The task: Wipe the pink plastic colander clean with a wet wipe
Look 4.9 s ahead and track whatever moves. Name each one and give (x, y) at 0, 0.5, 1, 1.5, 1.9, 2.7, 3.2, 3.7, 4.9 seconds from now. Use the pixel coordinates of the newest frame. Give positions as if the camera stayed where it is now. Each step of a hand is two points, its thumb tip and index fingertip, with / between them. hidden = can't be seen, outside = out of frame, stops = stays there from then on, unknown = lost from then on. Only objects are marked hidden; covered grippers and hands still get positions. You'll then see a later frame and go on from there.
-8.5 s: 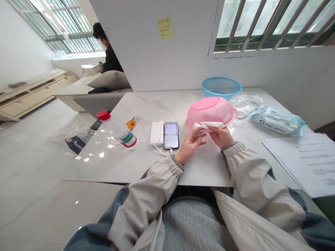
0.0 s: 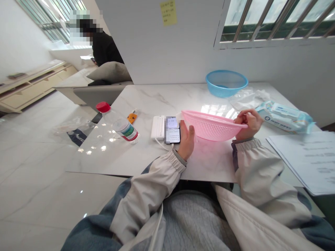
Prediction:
pink plastic colander: (212, 126) (205, 117) (199, 110) (204, 108) (208, 106) (209, 106) (204, 107) (198, 107) (196, 123)
white wet wipe: hidden (193, 119) (194, 117) (195, 115) (196, 118) (193, 117) (192, 115) (187, 113) hidden
left hand: (191, 125)/(189, 117) (209, 138)/(202, 120) (206, 135)/(206, 130) (206, 135)/(206, 130) (204, 135)/(206, 131) (196, 134)/(204, 130) (198, 133)/(203, 130) (203, 131)/(198, 119) unknown
right hand: (246, 115)/(240, 116) (226, 117)/(220, 121) (211, 124)/(207, 128) (205, 127)/(200, 132) (209, 128)/(197, 130) (200, 135)/(195, 128) (202, 134)/(201, 137) (203, 130)/(193, 130) (220, 132)/(213, 139)

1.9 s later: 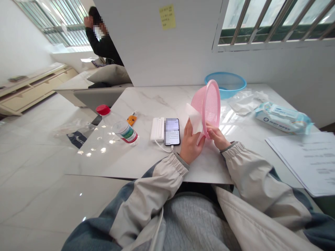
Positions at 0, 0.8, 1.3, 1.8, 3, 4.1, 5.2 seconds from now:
pink plastic colander: (207, 108) (207, 108) (203, 109) (197, 109) (195, 125) (206, 113) (213, 106)
white wet wipe: (195, 119) (192, 118) (191, 117) (186, 115) hidden hidden (195, 130)
left hand: (203, 136)/(205, 132) (195, 135)/(203, 132) (197, 134)/(202, 131) (202, 132)/(197, 121) unknown
right hand: (208, 130)/(196, 132) (199, 137)/(194, 130) (201, 135)/(200, 138) (202, 131)/(193, 132) (218, 133)/(212, 140) (238, 116)/(225, 116) (205, 129)/(201, 131)

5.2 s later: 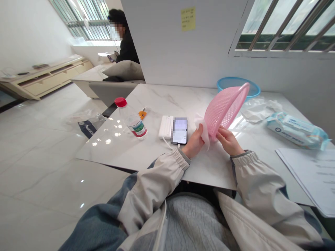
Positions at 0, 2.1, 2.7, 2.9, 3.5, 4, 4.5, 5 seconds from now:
pink plastic colander: (225, 110) (229, 112) (247, 108) (251, 108) (217, 125) (216, 126) (217, 125) (213, 116)
white wet wipe: (204, 131) (198, 133) (201, 131) (202, 132) (204, 146) (209, 152) (210, 152) (207, 141)
left hand: (202, 121)/(216, 122) (192, 120)/(202, 117) (190, 120)/(206, 118) (188, 120)/(207, 119) (203, 128)/(216, 127) (214, 142)/(222, 133) (216, 145)/(223, 135) (216, 135)/(219, 121)
right hand: (214, 132)/(209, 133) (261, 120)/(255, 115) (282, 124)/(276, 113) (274, 123)/(270, 113) (236, 125)/(234, 123) (232, 127)/(236, 129) (235, 127)/(237, 127) (234, 122)/(229, 120)

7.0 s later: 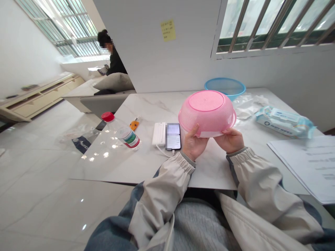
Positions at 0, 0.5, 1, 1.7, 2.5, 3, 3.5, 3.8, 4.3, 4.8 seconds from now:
pink plastic colander: (207, 114) (209, 115) (208, 119) (208, 118) (218, 123) (218, 123) (215, 123) (211, 120) (213, 121) (215, 121)
white wet wipe: (210, 134) (215, 135) (224, 134) (225, 136) (245, 137) (245, 136) (239, 135) (237, 129) (238, 134) (239, 132)
left hand: (200, 123)/(204, 117) (193, 121)/(197, 117) (198, 122)/(200, 117) (203, 125)/(205, 119) (191, 130)/(199, 130) (192, 130)/(199, 128) (192, 130)/(196, 127) (190, 130)/(193, 127) (195, 131)/(199, 133) (195, 133)/(200, 134)
right hand: (222, 131)/(217, 113) (226, 131)/(220, 115) (229, 123)/(225, 115) (235, 117)/(229, 111) (252, 117)/(237, 112) (249, 121)/(240, 117) (243, 124)/(239, 116) (236, 121)/(235, 114) (237, 121)/(234, 116) (244, 118)/(237, 112)

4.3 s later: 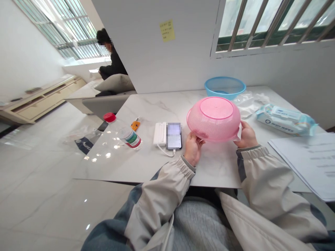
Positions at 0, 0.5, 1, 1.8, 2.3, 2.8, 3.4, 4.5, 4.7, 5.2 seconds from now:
left hand: (196, 130)/(199, 132) (196, 132)/(201, 132) (196, 129)/(203, 130) (195, 129)/(207, 129) (211, 133)/(216, 134) (199, 129)/(205, 132) (207, 133)/(213, 132) (203, 131)/(212, 134) stops
right hand: (238, 120)/(235, 115) (245, 116)/(238, 110) (245, 117)/(240, 110) (243, 118)/(237, 111) (242, 118)/(235, 110) (242, 118)/(237, 112) (247, 116)/(240, 110) (245, 116)/(240, 109) stops

